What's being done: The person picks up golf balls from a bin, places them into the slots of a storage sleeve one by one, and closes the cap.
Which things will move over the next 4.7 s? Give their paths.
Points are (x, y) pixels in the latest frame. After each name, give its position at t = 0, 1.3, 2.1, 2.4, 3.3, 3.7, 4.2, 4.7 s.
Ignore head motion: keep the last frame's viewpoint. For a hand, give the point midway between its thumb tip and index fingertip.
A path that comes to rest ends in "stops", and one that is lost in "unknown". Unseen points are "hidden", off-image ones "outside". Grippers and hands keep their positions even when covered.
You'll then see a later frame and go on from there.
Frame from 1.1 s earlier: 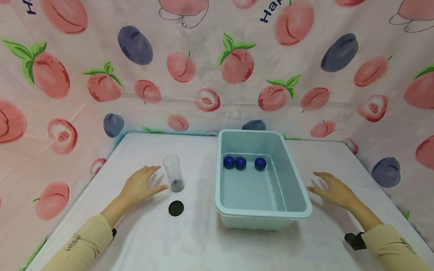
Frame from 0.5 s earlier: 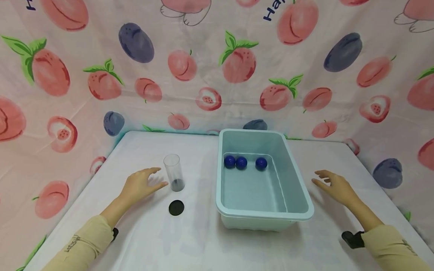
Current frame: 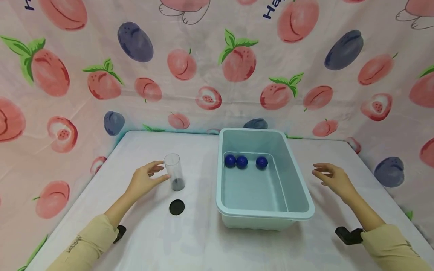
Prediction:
left hand: (169, 169) (181, 166) stops
right hand: (313, 168) (309, 149) (290, 132) (281, 129) (250, 129) (244, 137) (239, 147) (239, 153)

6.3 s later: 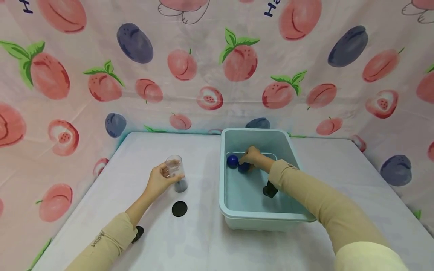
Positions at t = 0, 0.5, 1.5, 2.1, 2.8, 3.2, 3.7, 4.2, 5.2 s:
clear plastic storage sleeve: (177, 174) (177, 173) (176, 174) (181, 171) (193, 160) (199, 158) stops
blue golf ball: (243, 166) (246, 159) (243, 151) (243, 148) (233, 144) (228, 140) (220, 139) (200, 155) (195, 168)
left hand: (183, 169) (183, 169) (182, 169) (189, 164) (203, 153) (208, 150) stops
right hand: (243, 162) (244, 156) (243, 146) (243, 142) (234, 138) (229, 134) (221, 132) (221, 130) (235, 136)

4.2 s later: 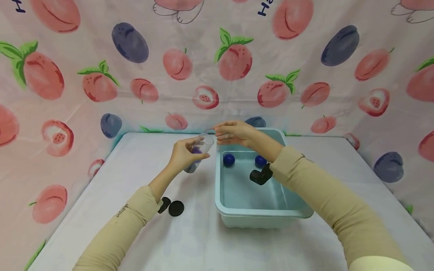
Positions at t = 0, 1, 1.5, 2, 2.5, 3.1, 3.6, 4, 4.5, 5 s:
clear plastic storage sleeve: (199, 154) (196, 156) (195, 156) (194, 157) (194, 158) (193, 159) (189, 159) (190, 160) (192, 158) (195, 157)
blue golf ball: (196, 154) (191, 167) (190, 168) (189, 169) (189, 170) (188, 172) (184, 172) (185, 172) (187, 171) (189, 170)
left hand: (208, 147) (205, 148) (203, 149) (202, 150) (203, 151) (201, 152) (199, 152) (199, 152) (201, 151) (204, 150)
right hand: (217, 128) (231, 135) (234, 140) (235, 144) (235, 151) (230, 156) (227, 164) (228, 164) (231, 161) (234, 151)

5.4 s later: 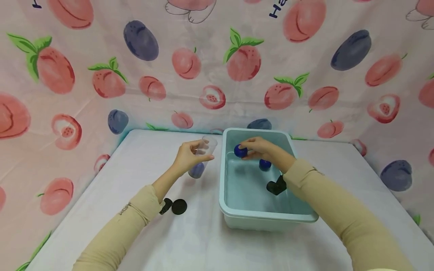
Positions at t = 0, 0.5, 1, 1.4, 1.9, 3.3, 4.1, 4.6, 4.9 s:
blue golf ball: (241, 151) (237, 141) (227, 139) (222, 138) (221, 139) (205, 160) stops
right hand: (241, 146) (239, 136) (229, 133) (223, 133) (221, 134) (247, 135) (256, 147) (260, 151) (260, 153)

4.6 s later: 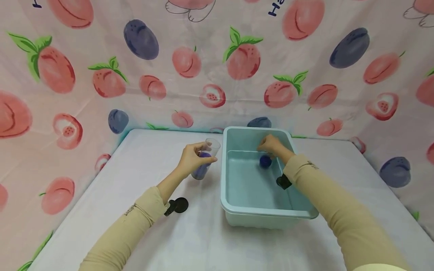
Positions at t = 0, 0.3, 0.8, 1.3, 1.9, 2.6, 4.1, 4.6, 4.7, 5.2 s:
blue golf ball: (265, 161) (265, 161) (265, 161) (263, 166) (262, 166) (251, 159) (238, 149) (231, 139) (229, 137) (212, 143)
right hand: (260, 149) (260, 151) (257, 152) (260, 159) (259, 161) (249, 157) (236, 146) (231, 135) (229, 133) (223, 131)

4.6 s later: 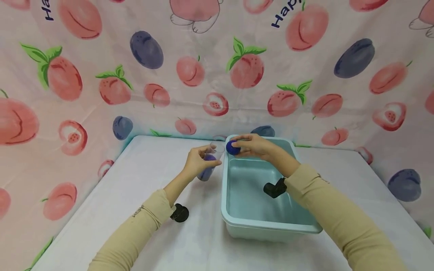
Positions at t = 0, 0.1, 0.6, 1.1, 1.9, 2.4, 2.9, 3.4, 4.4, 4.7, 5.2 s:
clear plastic storage sleeve: (212, 160) (212, 160) (211, 161) (208, 164) (192, 166) (186, 168) (179, 172) (171, 176) stops
blue golf ball: (205, 174) (205, 174) (205, 174) (203, 177) (189, 180) (183, 181) hidden hidden (173, 187) stops
blue golf ball: (210, 161) (210, 161) (210, 162) (208, 166) (192, 168) (185, 170) (178, 174) (171, 178) stops
blue golf ball: (233, 148) (231, 145) (215, 151) (212, 155) (194, 156) (187, 160) (178, 166) (168, 168) stops
left hand: (220, 157) (221, 157) (221, 154) (218, 158) (201, 155) (193, 160) (186, 165) (175, 167) stops
right hand: (233, 142) (232, 141) (225, 139) (224, 142) (209, 158) (187, 178) (168, 201) (173, 200) (178, 213) (178, 216) (175, 207)

